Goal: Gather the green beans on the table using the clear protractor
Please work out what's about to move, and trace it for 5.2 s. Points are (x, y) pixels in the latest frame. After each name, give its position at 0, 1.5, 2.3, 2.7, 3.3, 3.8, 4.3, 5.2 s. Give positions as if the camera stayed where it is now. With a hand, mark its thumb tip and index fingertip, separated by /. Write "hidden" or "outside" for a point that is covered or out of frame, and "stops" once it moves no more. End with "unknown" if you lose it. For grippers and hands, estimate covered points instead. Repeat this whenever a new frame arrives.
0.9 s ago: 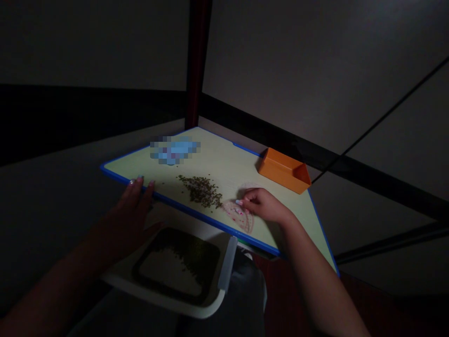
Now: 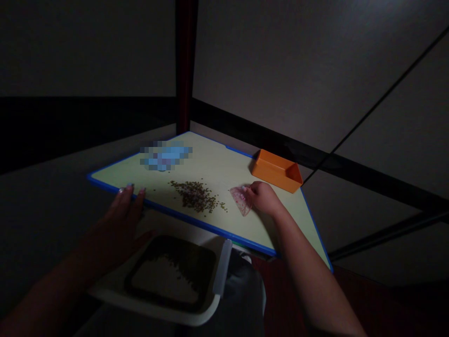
clear pink protractor: (240, 199) (241, 210) (243, 214) (241, 215) (238, 217) (231, 220) (229, 222) (235, 214)
right hand: (245, 188)/(249, 198) (243, 200)/(251, 208) (245, 205)/(250, 212) (242, 206)/(248, 214) (237, 206)/(247, 214) (229, 210)/(241, 216) (227, 213)/(240, 220) (235, 203)/(245, 212)

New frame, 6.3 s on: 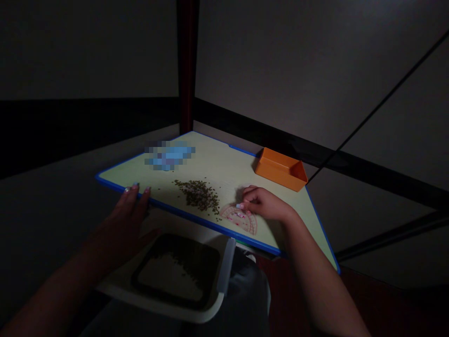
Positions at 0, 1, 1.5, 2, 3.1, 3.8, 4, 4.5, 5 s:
clear pink protractor: (239, 218) (238, 218) (243, 218) (236, 220) (239, 215) (236, 215) (234, 217) (228, 218) (227, 222)
right hand: (239, 207)/(249, 215) (238, 206)/(251, 214) (244, 207)/(253, 216) (237, 209)/(247, 217) (238, 204)/(248, 212) (234, 205)/(246, 212) (230, 206)/(243, 213) (224, 210)/(239, 213) (224, 209)/(235, 215)

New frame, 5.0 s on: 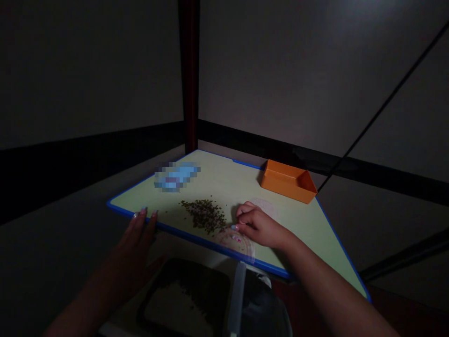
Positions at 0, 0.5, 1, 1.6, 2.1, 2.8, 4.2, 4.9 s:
clear pink protractor: (235, 242) (239, 232) (240, 224) (240, 228) (240, 232) (244, 230) (249, 227) (248, 233)
right hand: (231, 228)/(243, 234) (237, 220)/(246, 227) (241, 210)/(250, 220) (239, 214)/(250, 224) (238, 218)/(250, 228) (242, 216)/(256, 225) (248, 215)/(260, 225) (246, 220)/(257, 228)

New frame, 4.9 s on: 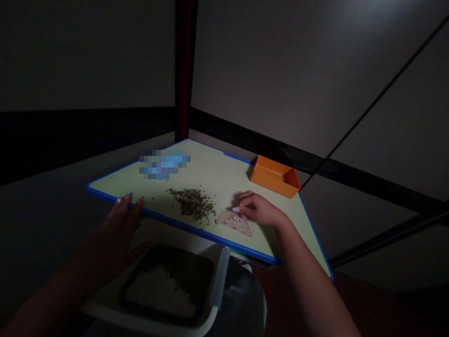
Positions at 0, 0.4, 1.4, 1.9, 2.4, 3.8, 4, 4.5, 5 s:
clear pink protractor: (235, 223) (236, 219) (237, 220) (239, 219) (236, 219) (235, 221) (234, 223) (229, 227) (226, 226)
right hand: (234, 211)/(244, 219) (237, 207)/(244, 215) (237, 208)/(244, 217) (240, 207)/(248, 215) (236, 207)/(247, 216) (235, 209)/(244, 218) (234, 210)/(242, 218) (229, 214)/(239, 223) (225, 215)/(236, 222)

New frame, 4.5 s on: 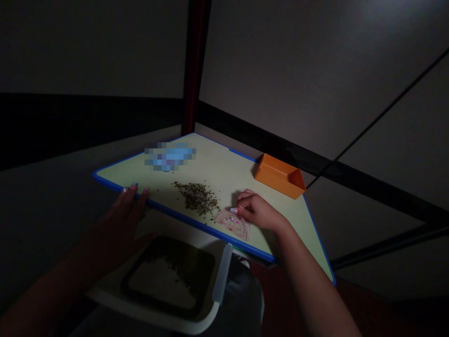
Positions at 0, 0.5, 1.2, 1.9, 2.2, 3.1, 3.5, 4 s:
right hand: (234, 211)/(243, 220) (229, 212)/(240, 219) (229, 210)/(241, 219) (223, 214)/(237, 222) (224, 211)/(237, 221) (227, 212)/(238, 222) (236, 211)/(245, 221) (237, 206)/(246, 216)

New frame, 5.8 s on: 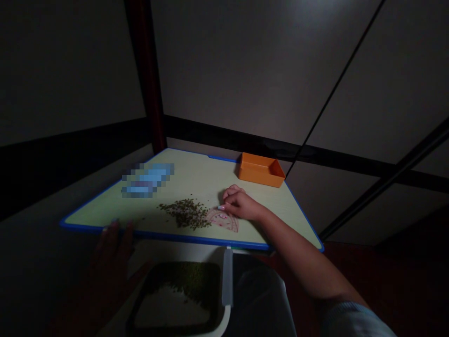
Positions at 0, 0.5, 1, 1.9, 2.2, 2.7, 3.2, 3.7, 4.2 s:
clear pink protractor: (223, 219) (228, 220) (229, 222) (230, 227) (228, 226) (227, 229) (224, 230) (226, 233) (222, 230)
right hand: (219, 209)/(230, 214) (226, 211)/(236, 216) (226, 210)/(235, 216) (225, 217)/(235, 222) (225, 216)/(235, 222) (222, 219)/(234, 224) (221, 220)/(233, 225) (223, 223)/(233, 227) (219, 219)/(230, 225)

